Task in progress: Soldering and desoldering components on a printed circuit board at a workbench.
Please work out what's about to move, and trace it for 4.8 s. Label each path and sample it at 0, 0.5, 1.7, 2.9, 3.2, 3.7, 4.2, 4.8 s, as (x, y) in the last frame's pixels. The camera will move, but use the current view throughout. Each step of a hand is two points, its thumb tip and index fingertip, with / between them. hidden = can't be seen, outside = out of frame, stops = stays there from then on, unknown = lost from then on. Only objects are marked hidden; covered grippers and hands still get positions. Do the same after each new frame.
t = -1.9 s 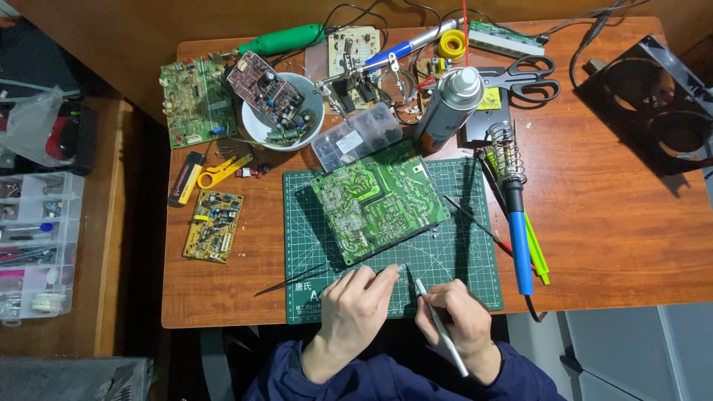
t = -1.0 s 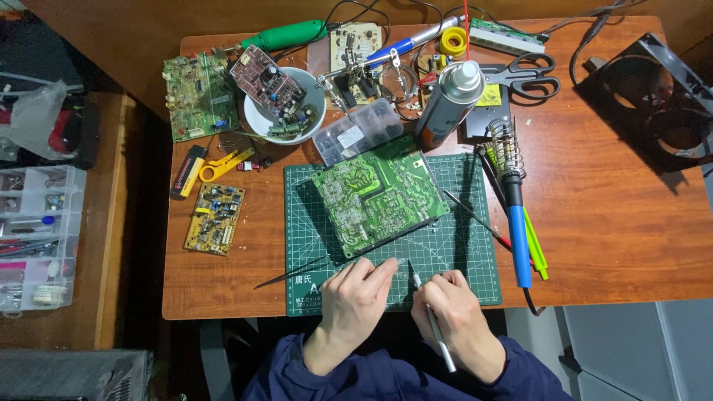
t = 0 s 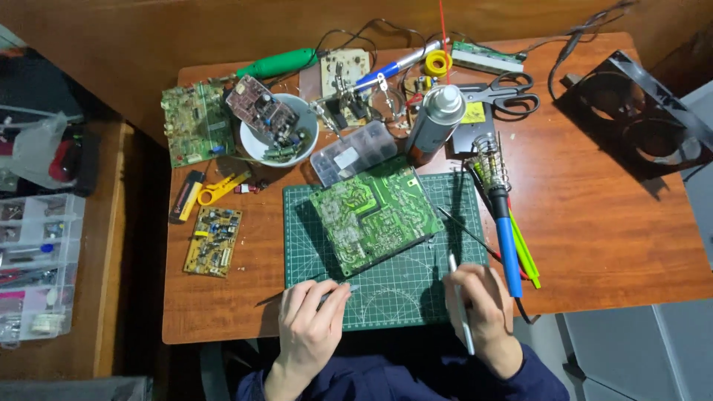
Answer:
blue-handled soldering iron: (504, 228) (504, 228) (503, 226) (447, 294) (432, 298) (429, 294) (426, 294) (438, 293)
silver craft knife: (460, 299) (459, 264) (443, 248) stops
left hand: (345, 287)/(349, 284) (351, 281)/(347, 275) (334, 258)/(311, 232) (354, 264)/(327, 217) (357, 265)/(327, 217) (358, 264)/(327, 219) stops
right hand: (451, 275)/(451, 275) (478, 262)/(452, 238) (471, 241)/(524, 195) (417, 276)/(429, 269) (408, 282)/(420, 282) (402, 279)/(415, 276) (402, 278)/(414, 277) (417, 272)/(427, 274)

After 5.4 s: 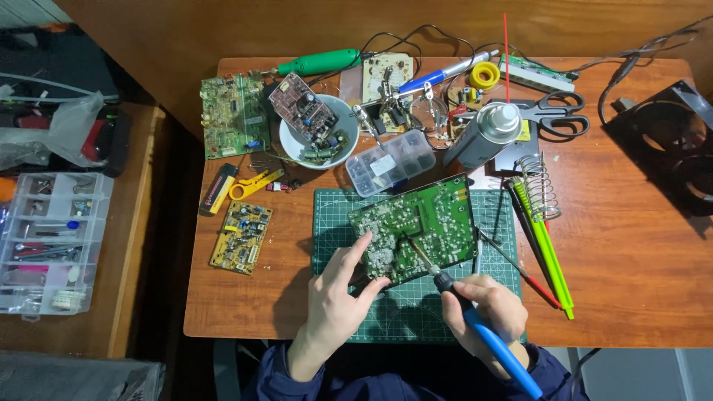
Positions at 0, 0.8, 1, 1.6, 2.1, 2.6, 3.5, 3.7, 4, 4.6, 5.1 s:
blue-handled soldering iron: (470, 315) (505, 278) (504, 292) (487, 317) (481, 310) (519, 297) (504, 302) (502, 300) (506, 300) (498, 303) (510, 306)
left hand: (386, 278)/(368, 237) (382, 269)/(371, 231) (383, 272)/(373, 238) (383, 281)/(378, 253) (383, 279)/(379, 253) (384, 281)/(382, 255) (385, 283)/(371, 286) (386, 283)/(371, 286) (385, 283)/(370, 285) (379, 279)/(375, 282) (384, 280)/(378, 273)
right hand: (446, 295)/(460, 294) (476, 269)/(488, 260) (478, 275)/(494, 271) (458, 291)/(475, 299) (452, 286)/(466, 290) (486, 285)/(493, 270) (473, 281)/(485, 280) (477, 279)/(488, 280) (479, 276)/(488, 280) (470, 278)/(481, 280) (485, 279)/(494, 278)

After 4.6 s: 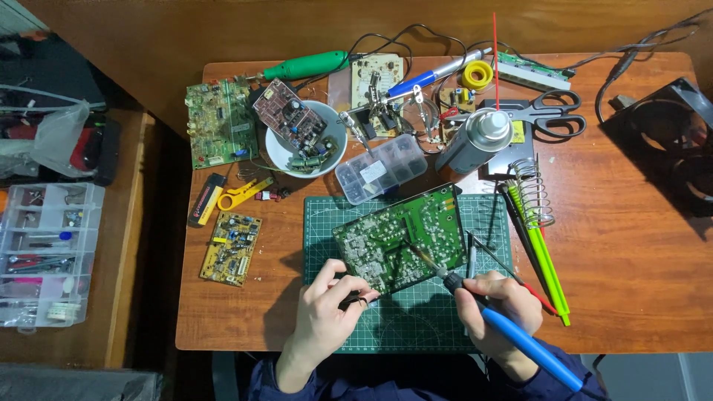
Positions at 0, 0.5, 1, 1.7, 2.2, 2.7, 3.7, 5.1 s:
blue-handled soldering iron: (489, 315) (501, 319) (495, 330) (487, 325) (490, 330) (483, 331) (486, 324) (479, 329)
left hand: (370, 290)/(365, 293) (375, 290)/(368, 285) (375, 289)/(364, 263) (377, 291)/(365, 268) (375, 291)/(366, 273) stops
right hand: (461, 290)/(472, 292) (477, 290)/(485, 290) (469, 300)/(481, 312) (460, 295)/(475, 313) (464, 298)/(477, 319) (455, 300)/(469, 316) (463, 293)/(474, 312) (450, 299)/(462, 312)

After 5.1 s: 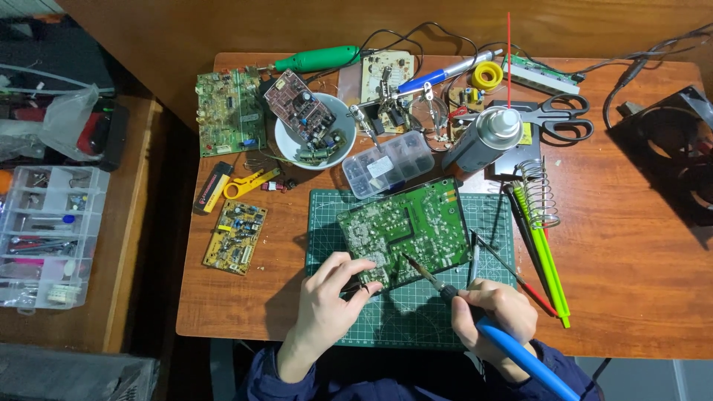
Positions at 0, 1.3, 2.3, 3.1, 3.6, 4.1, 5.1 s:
blue-handled soldering iron: (482, 324) (481, 328) (484, 328) (498, 320) (497, 319) (524, 347) (526, 335)
right hand: (454, 294)/(465, 307) (453, 297)/(463, 309) (455, 295)/(464, 307) (477, 287)/(484, 302) (478, 285)/(486, 301) (489, 320)/(506, 339) (501, 301)/(507, 314)

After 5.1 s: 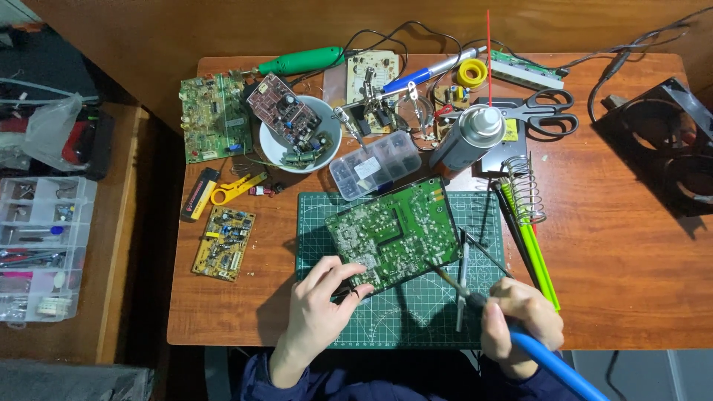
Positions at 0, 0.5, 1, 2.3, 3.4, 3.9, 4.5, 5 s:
blue-handled soldering iron: (513, 333) (488, 322) (485, 321) (490, 325) (492, 323) (486, 325) (495, 323) (494, 322)
right hand: (487, 299)/(494, 312) (465, 290)/(475, 301) (462, 291)/(474, 301) (467, 291)/(474, 299) (470, 293)/(475, 299) (461, 297)/(468, 304) (473, 292)/(477, 298) (473, 292)/(478, 298)

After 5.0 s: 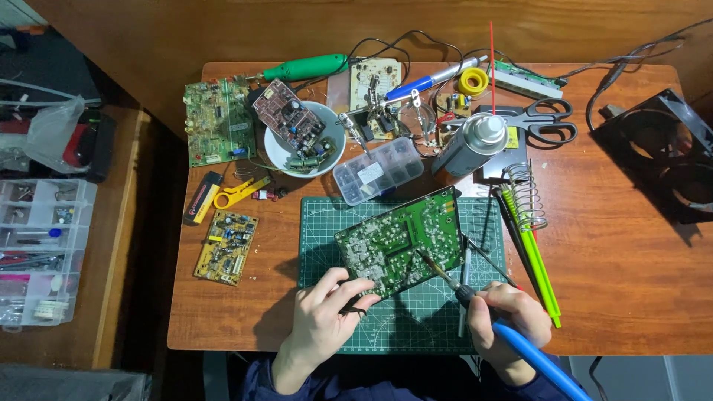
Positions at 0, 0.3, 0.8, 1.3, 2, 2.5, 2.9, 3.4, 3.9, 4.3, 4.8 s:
blue-handled soldering iron: (498, 327) (493, 331) (489, 332) (489, 331) (493, 336) (494, 333) (493, 333) (497, 332) (514, 354) (508, 347) (507, 336)
right hand: (477, 297)/(482, 304) (467, 302)/(475, 307) (464, 303)/(471, 308) (463, 300)/(469, 308) (464, 303)/(471, 310) (469, 305)/(475, 312) (467, 300)/(473, 310) (473, 299)/(478, 306) (479, 327)/(489, 340) (474, 317)/(487, 335) (485, 306)/(488, 312)

